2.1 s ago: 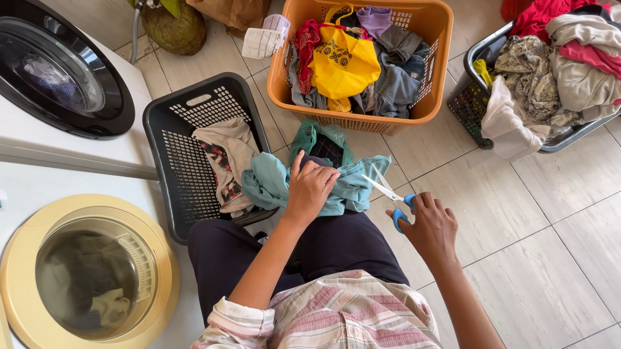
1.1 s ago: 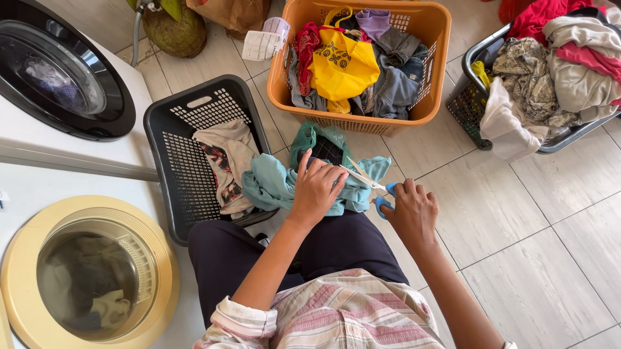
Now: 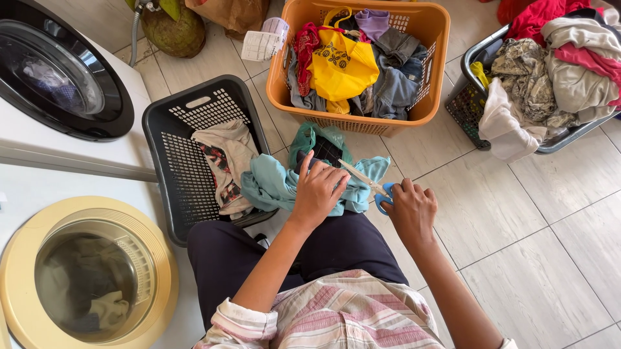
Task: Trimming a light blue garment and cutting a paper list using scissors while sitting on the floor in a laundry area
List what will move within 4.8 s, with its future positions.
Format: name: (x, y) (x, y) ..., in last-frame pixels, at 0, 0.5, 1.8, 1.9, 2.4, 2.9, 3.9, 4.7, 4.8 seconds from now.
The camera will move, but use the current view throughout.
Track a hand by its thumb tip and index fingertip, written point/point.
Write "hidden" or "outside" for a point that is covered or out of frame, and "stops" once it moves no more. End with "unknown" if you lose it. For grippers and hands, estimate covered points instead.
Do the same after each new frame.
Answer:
blue-handled scissors: (376, 187) (424, 183) (406, 154) (405, 159) (405, 200) (382, 184) (384, 188) (389, 190) (389, 188)
light blue garment: (309, 187) (309, 189) (314, 175) (314, 176) (308, 191) (306, 186) (306, 184) stops
left hand: (349, 175)/(345, 176) (382, 217)/(399, 205) (320, 189)/(318, 176) (325, 193)/(321, 183) (338, 205)/(337, 202) (312, 204)/(315, 194) (329, 198)/(330, 198) (338, 202)/(330, 195) (332, 200)/(329, 194)
right hand: (383, 203)/(399, 193) (403, 191)/(412, 199) (364, 160)/(377, 144) (368, 163)/(378, 151) (359, 193)/(383, 195) (349, 191)/(363, 188) stops

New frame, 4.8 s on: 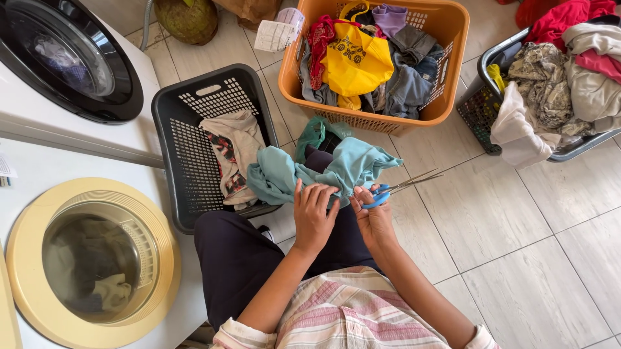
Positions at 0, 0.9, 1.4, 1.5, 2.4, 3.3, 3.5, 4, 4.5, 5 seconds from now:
blue-handled scissors: (398, 187) (510, 212) (440, 225) (436, 230) (401, 218) (395, 213) (397, 212) (429, 205) (465, 209) (438, 202)
light blue garment: (318, 176) (332, 188) (326, 189) (328, 190) (329, 193) (331, 192) (332, 193) (337, 194) (339, 194) (335, 190)
left hand: (340, 196)/(338, 189) (359, 210)/(362, 202) (365, 204)/(367, 205) (365, 204)/(371, 209) (377, 206)/(382, 203) (384, 211)/(388, 207) (386, 210)/(388, 208) (390, 210)/(392, 207) (399, 212)/(395, 214) (354, 187)/(362, 183)
right hand: (360, 190)/(373, 188) (430, 190)/(465, 187) (374, 212)/(378, 206) (376, 210)/(381, 205) (401, 246)/(415, 223) (409, 238)/(414, 216) (408, 236)/(416, 218) (417, 224)/(432, 222) (419, 212)/(429, 210) (385, 204)/(407, 197)

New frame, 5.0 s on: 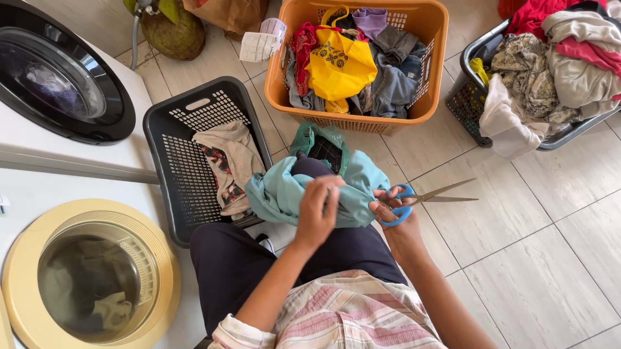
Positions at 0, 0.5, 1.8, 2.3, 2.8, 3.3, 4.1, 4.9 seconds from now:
blue-handled scissors: (423, 198) (402, 170) (410, 182) (420, 186) (416, 197) (412, 196) (402, 195) (378, 201)
light blue garment: (320, 194) (310, 173) (306, 164) (308, 169) (308, 175) (312, 176) stops
left hand: (337, 190)/(345, 185) (312, 158)/(313, 154) (341, 192)/(343, 177) (351, 196)/(349, 186) (350, 190)/(345, 191) (362, 200)/(351, 198) (364, 200)/(353, 197) (364, 202)/(356, 200)
right hand: (372, 203)/(393, 195) (345, 183)/(367, 168) (358, 191)/(379, 171) (364, 191)/(389, 171) (361, 198)/(386, 181) (354, 198)/(377, 178) (379, 207)/(396, 201) (396, 219)/(397, 212)

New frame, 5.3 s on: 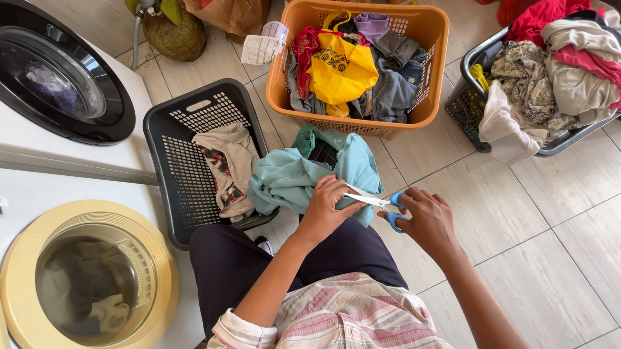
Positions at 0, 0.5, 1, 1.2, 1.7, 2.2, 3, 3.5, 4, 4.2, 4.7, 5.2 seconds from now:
blue-handled scissors: (380, 203) (381, 202) (380, 202) (380, 203) (388, 201) (429, 208) (415, 187) (424, 197) (432, 189) (430, 183) (451, 207) (441, 204)
light blue garment: (316, 177) (316, 178) (316, 178) (316, 178) (316, 179) (317, 180) (319, 183) (321, 193) (317, 190) stops
left hand: (365, 203)/(358, 201) (366, 204)/(356, 201) (366, 205)/(357, 202) (365, 205)/(358, 202) (367, 205)/(356, 203) (367, 210)/(362, 205) (359, 215)/(351, 170) (366, 183)/(343, 140) (353, 199)/(350, 198) (355, 203)/(344, 203) (357, 199)/(357, 214) (365, 209)/(359, 226)
right hand: (398, 219)/(400, 213) (398, 219)/(402, 210) (395, 217)/(403, 208) (398, 217)/(404, 208) (401, 216)/(406, 209) (401, 211)/(402, 216) (381, 187)/(388, 179) (385, 199)/(394, 192) (387, 189)/(405, 178) (383, 187)/(401, 175) (408, 192)/(423, 191) (393, 192)/(411, 191)

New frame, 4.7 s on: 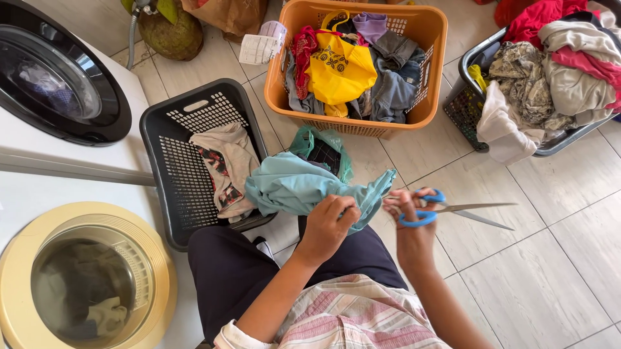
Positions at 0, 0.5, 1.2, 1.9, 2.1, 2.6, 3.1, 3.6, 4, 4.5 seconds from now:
blue-handled scissors: (449, 208) (440, 206) (453, 202) (462, 197) (467, 201) (456, 177) (453, 176) (452, 181) (444, 181) (451, 178)
light blue garment: (312, 191) (312, 192) (317, 192) (322, 191) (322, 190) (318, 194) (325, 192) stops
left hand: (355, 202)/(356, 216) (363, 211)/(357, 229) (345, 201)/(348, 199) (358, 207)/(354, 188) (361, 202)/(359, 188) (363, 201)/(361, 196) (351, 203)/(347, 187) (344, 195)/(344, 195) (336, 199)/(337, 199) (337, 207)/(335, 195)
right hand: (406, 194)/(422, 193) (391, 194)/(410, 193) (405, 186)/(423, 187) (425, 183)/(435, 183) (431, 188)/(441, 188) (419, 175)/(436, 174) (412, 174)/(433, 171) (415, 178)/(430, 180) (407, 176)/(422, 178) (417, 171)/(431, 174)

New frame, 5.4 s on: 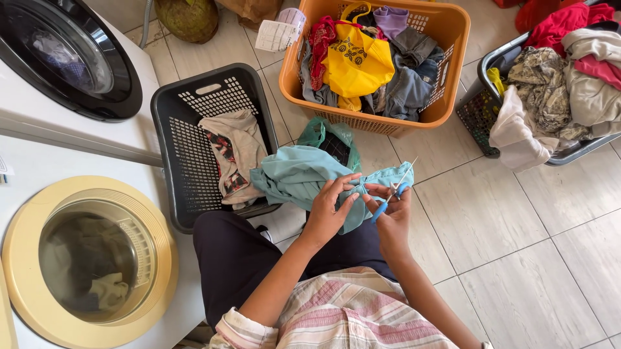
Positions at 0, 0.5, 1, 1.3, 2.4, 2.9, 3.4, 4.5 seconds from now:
blue-handled scissors: (395, 189) (391, 190) (405, 184) (412, 183) (425, 177) (424, 175) (433, 201) (377, 203)
left hand: (358, 196)/(361, 173) (358, 199)/(363, 175) (362, 196)/(366, 179) (360, 194)/(364, 173) (350, 189)/(362, 182) (373, 187)/(369, 187) (377, 180)/(373, 178) (383, 180)/(379, 181)
right hand: (360, 196)/(387, 188) (361, 190)/(388, 186) (373, 185)/(398, 183) (379, 186)/(404, 184) (394, 176)/(418, 176) (393, 177)/(416, 177) (407, 200)/(417, 199) (383, 224)/(388, 220)

